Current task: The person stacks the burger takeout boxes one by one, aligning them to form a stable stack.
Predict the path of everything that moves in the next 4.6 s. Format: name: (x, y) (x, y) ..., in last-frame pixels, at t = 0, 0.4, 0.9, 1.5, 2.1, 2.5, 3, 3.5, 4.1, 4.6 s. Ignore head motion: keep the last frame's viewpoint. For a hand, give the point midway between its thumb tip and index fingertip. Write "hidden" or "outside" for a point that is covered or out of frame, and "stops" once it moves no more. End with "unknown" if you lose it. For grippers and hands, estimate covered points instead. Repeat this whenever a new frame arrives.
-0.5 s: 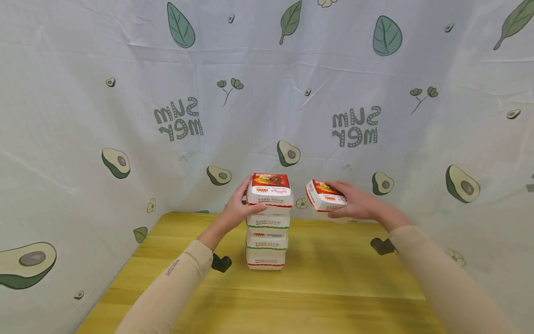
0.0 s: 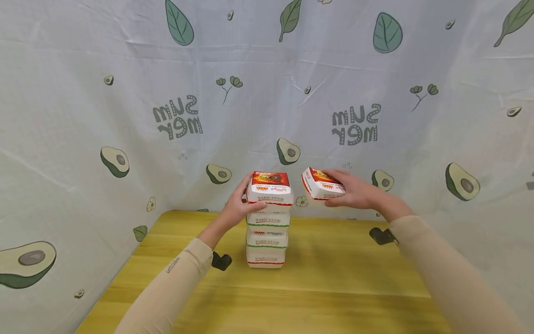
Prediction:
white burger box with red lid: (323, 186) (321, 178) (314, 171) (299, 166) (287, 165) (279, 165) (273, 167) stops
right hand: (333, 188) (330, 179) (325, 171) (310, 166) (296, 165) (289, 163) (279, 164) stops

